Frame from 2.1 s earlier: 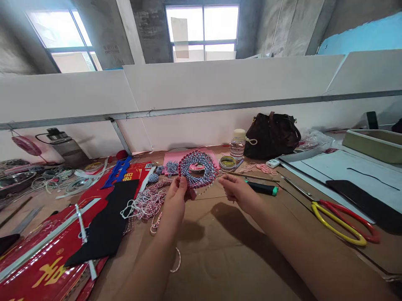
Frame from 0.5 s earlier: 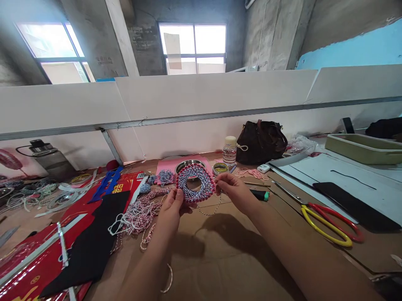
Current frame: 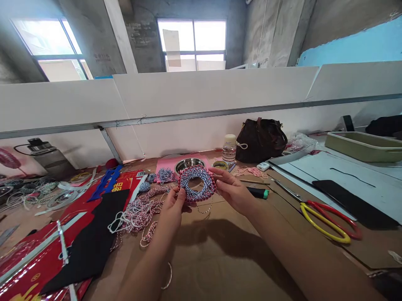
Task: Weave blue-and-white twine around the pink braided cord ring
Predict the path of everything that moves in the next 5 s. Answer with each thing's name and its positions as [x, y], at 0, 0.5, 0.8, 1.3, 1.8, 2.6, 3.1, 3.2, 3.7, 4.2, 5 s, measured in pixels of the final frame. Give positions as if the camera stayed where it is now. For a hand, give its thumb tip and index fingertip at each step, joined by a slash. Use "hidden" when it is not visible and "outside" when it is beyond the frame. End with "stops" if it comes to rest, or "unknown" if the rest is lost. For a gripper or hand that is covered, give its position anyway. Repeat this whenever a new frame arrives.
pink braided ring with blue-white weaving: [196, 184] [197, 183] [197, 185] [185, 179] [184, 177] [189, 177] [197, 180] [196, 179] [192, 176] [196, 178] [198, 178]
left hand: [187, 187]/[185, 191] [189, 187]/[187, 189] [189, 189]/[188, 190] [180, 184]/[176, 186] [177, 183]/[175, 185] [186, 186]/[181, 189] [193, 190]/[188, 191] [192, 190]/[188, 192] [188, 187]/[186, 187] [190, 189]/[191, 187] [191, 188]/[191, 190]
right hand: [215, 183]/[210, 172] [212, 183]/[204, 185] [217, 178]/[207, 180] [227, 167]/[225, 171] [213, 187]/[213, 186] [206, 199]/[203, 204] [198, 217]/[193, 214] [200, 213]/[191, 209] [223, 182]/[220, 187] [204, 194]/[201, 199] [209, 188]/[202, 195]

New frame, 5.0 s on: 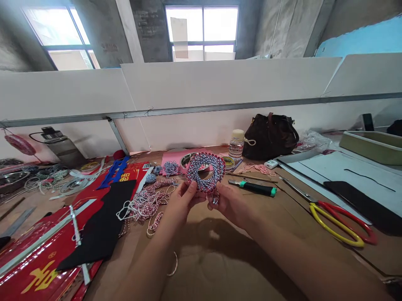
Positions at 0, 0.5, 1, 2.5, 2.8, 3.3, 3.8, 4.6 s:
pink braided ring with blue-white weaving: [205, 171] [201, 171] [201, 172] [201, 196] [202, 194] [201, 198] stops
left hand: [198, 182]/[198, 184] [199, 183]/[198, 185] [196, 180]/[195, 184] [204, 203]/[204, 199] [208, 204]/[210, 207] [204, 209]/[202, 215] [190, 196]/[190, 202] [157, 182]/[160, 181]
right hand: [217, 182]/[209, 189] [221, 178]/[221, 181] [213, 189]/[211, 184] [215, 190]/[217, 196] [214, 187]/[218, 193] [213, 195]/[220, 203] [223, 191]/[225, 194] [217, 190]/[216, 189]

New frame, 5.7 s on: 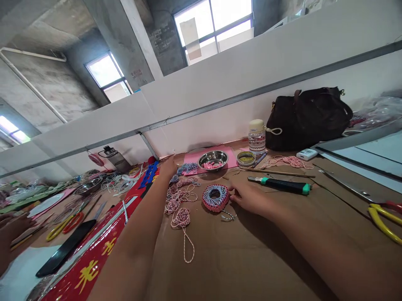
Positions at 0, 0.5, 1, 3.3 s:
left hand: [178, 165]/[176, 161] [176, 175]/[173, 172] [177, 167]/[174, 164] [158, 164]/[159, 176]

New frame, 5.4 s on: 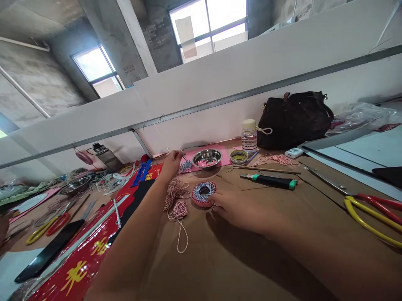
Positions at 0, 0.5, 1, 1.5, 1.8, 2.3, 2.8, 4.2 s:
small blue-and-white twine ball: hidden hidden hidden [147, 138] [185, 156] [196, 176] [202, 184] [157, 179]
left hand: [184, 155]/[184, 154] [193, 165]/[193, 162] [167, 175]/[165, 171] [152, 140]/[148, 132] [181, 158]/[181, 141] [199, 181]/[197, 168] [195, 182]/[196, 173] [161, 190]/[162, 186]
right hand: [217, 209]/[212, 208] [210, 187]/[206, 171] [198, 207]/[194, 209] [220, 178]/[217, 171] [205, 175]/[199, 152] [210, 191]/[209, 199] [212, 183]/[209, 177] [211, 201]/[201, 198]

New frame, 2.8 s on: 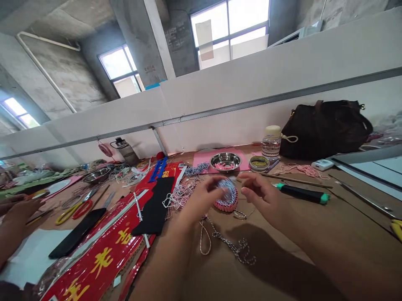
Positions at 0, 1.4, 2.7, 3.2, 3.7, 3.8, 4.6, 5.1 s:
loose blue-and-white twine bundle: [241, 250] [241, 250] [219, 171] [158, 165] [177, 170] [208, 174] [260, 215] [251, 210]
small blue-and-white twine ball: [225, 187] [174, 177] hidden [178, 177] stops
left hand: [221, 184]/[221, 176] [180, 189]/[180, 185] [220, 175]/[217, 170] [160, 166]/[156, 164] [175, 172]/[172, 170] [204, 175]/[202, 172] [250, 207]/[248, 200] [246, 204]/[240, 198]
right hand: [242, 188]/[237, 181] [238, 206]/[227, 201] [246, 202]/[233, 183] [321, 178]/[312, 194] unknown

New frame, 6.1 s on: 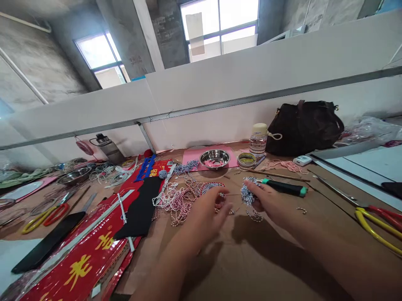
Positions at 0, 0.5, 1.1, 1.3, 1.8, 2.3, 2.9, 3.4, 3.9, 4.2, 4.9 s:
loose blue-and-white twine bundle: [249, 194] [253, 187] [250, 190] [250, 190] [246, 195] [246, 194] [244, 207] stops
blue-and-white twine bundle: [187, 167] [187, 167] [187, 167] [187, 167] [187, 167] [187, 167] [187, 167] [187, 167] [181, 168] [178, 169] [199, 158]
tangled pink-and-white cord pile: [178, 196] [176, 188] [173, 189] [174, 189] [168, 190] [174, 196] [174, 196] [156, 200] [154, 199] [152, 199] [148, 202]
small pink-and-white cord bundle: [182, 212] [168, 205] hidden hidden hidden hidden hidden hidden hidden hidden hidden
left hand: [229, 206]/[230, 197] [168, 200]/[171, 200] [175, 202]/[171, 204] [171, 196]/[168, 198] [183, 178]/[179, 174] [172, 138]/[175, 136] [188, 167]/[188, 166] [189, 191]/[187, 186] [187, 198]/[193, 196] [190, 198]/[192, 198] [185, 186]/[186, 181]
right hand: [244, 180]/[250, 196] [247, 176]/[255, 192] [244, 179]/[251, 193] [244, 179]/[251, 193] [240, 183]/[246, 196] [239, 184]/[244, 198] [237, 202]/[237, 195] [223, 190]/[217, 181] [174, 173]/[175, 168] [179, 172]/[181, 168] [195, 150]/[195, 154]

